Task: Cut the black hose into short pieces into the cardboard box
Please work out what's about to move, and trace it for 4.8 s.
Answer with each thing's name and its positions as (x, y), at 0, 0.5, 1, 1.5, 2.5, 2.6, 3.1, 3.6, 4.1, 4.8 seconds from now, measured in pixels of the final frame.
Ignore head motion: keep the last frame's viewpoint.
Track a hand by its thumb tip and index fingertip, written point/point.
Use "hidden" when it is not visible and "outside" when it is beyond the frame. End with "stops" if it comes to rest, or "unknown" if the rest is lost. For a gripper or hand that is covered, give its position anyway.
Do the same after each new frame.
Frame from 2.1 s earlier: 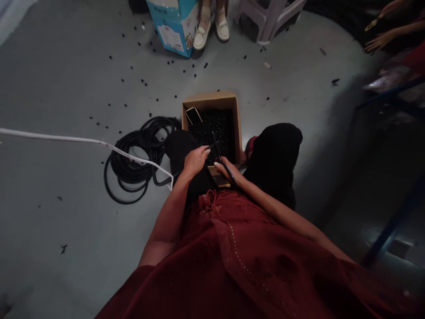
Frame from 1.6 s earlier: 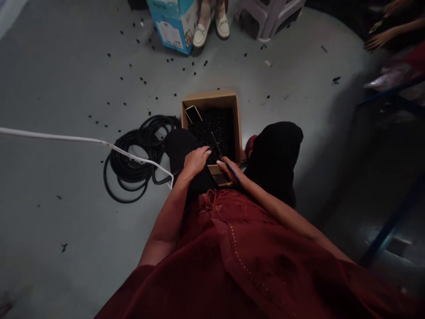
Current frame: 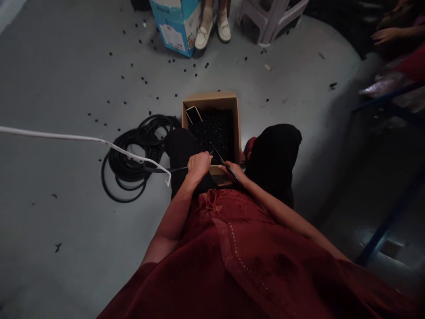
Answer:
left hand: (212, 157)/(208, 158) (206, 151)/(209, 148) (208, 153)/(210, 152) (209, 156)/(210, 155) (209, 159)/(207, 161) (210, 161)/(206, 161) (209, 161)/(205, 162) (210, 161)/(206, 161) (211, 161)/(207, 162) (209, 155)/(210, 153)

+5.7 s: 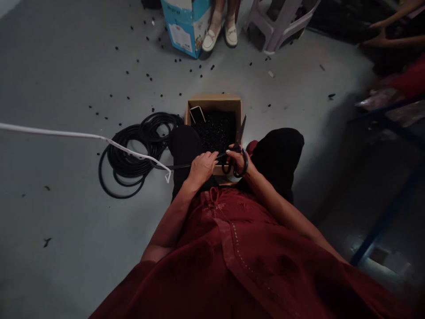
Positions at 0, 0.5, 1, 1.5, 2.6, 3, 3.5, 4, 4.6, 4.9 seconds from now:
black scissors: (238, 149) (227, 158) (223, 157) (223, 156) (224, 157) (224, 158) (231, 158) (234, 147) (231, 158) (231, 162)
left hand: (215, 161)/(217, 155) (206, 142)/(209, 144) (208, 143)/(210, 142) (211, 146)/(212, 146) (213, 150)/(214, 149) (214, 154)/(214, 153) (211, 154)/(215, 151) (214, 161)/(215, 163) (211, 153)/(209, 154) (212, 152)/(209, 152)
right hand: (225, 150)/(229, 147) (221, 166)/(224, 160) (216, 165)/(218, 159) (218, 162)/(219, 162) (219, 162)/(221, 164) (220, 162)/(223, 167) (224, 159)/(225, 163) (223, 152)/(227, 147) (225, 164)/(226, 163) (226, 169)/(227, 172)

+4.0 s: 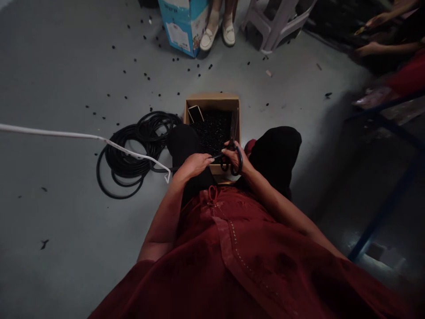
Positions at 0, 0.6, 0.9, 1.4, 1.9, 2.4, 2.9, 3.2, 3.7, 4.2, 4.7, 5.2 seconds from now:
black scissors: (233, 146) (230, 157) (230, 161) (227, 162) (224, 160) (224, 161) (225, 163) (224, 162) (229, 159) (226, 150) (234, 149) (231, 160)
coiled black hose: (132, 164) (132, 163) (131, 163) (132, 163) (132, 164) (132, 161) (125, 161) (124, 158) (125, 158) (125, 159) (127, 157) (126, 162)
left hand: (213, 160)/(214, 162) (210, 152)/(208, 153) (210, 151)/(208, 151) (212, 153)/(210, 153) (212, 154)/(210, 153) (212, 154)/(210, 154) (212, 154)/(209, 155) (212, 154)/(208, 156) (212, 152)/(211, 149) (213, 158)/(215, 154) (213, 153)/(213, 150) (212, 148)/(211, 144)
right hand: (221, 150)/(226, 145) (223, 163)/(225, 162) (225, 168)/(226, 171) (224, 169)/(223, 170) (222, 166)/(220, 168) (221, 166)/(223, 171) (221, 167)/(224, 171) (220, 167)/(224, 171) (222, 162)/(225, 165) (217, 150)/(219, 150) (226, 148)/(227, 149) (226, 166)/(225, 165)

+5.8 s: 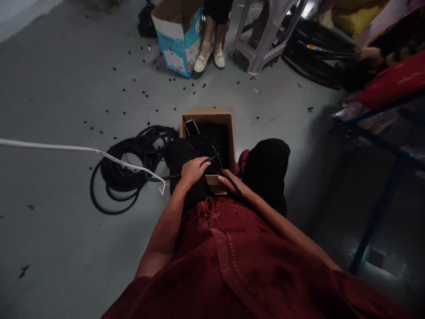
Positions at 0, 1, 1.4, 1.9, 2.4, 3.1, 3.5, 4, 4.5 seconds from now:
black scissors: (223, 171) (224, 173) (224, 173) (224, 174) (221, 173) (220, 171) (220, 173) (221, 175) (225, 162)

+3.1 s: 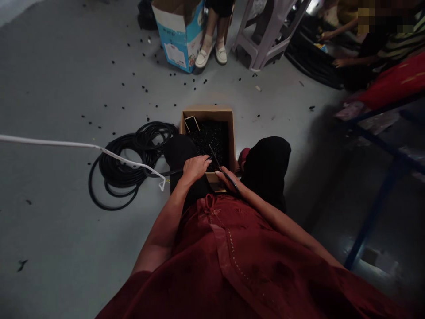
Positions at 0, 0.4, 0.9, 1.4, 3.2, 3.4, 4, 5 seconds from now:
black scissors: (220, 168) (220, 170) (221, 172) (226, 159) (233, 151) (239, 149) (245, 147) (227, 165)
right hand: (216, 173)/(218, 175) (216, 174)/(221, 178) (216, 175)/(221, 179) (217, 165)/(220, 160) (225, 156)/(229, 151) (231, 155)/(235, 150) (236, 150)/(241, 146) (223, 170)/(222, 170)

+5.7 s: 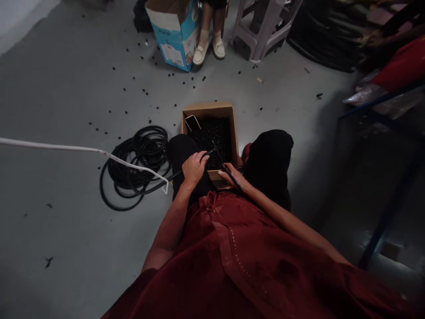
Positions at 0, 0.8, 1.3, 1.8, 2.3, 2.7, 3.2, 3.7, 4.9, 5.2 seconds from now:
left hand: (208, 156)/(206, 153) (209, 157)/(207, 153) (210, 159)/(208, 156) (211, 161)/(208, 159) (211, 161)/(208, 161) (212, 163)/(208, 163) (210, 164)/(207, 164) (203, 161)/(205, 156) stops
right hand: (217, 173)/(220, 167) (215, 172)/(218, 168) (217, 172)/(219, 171) (218, 173)/(220, 173) (219, 174)/(221, 174) (220, 176)/(222, 176) (221, 177)/(223, 177) (224, 169)/(226, 171) (218, 173)/(220, 170) (217, 171)/(219, 170)

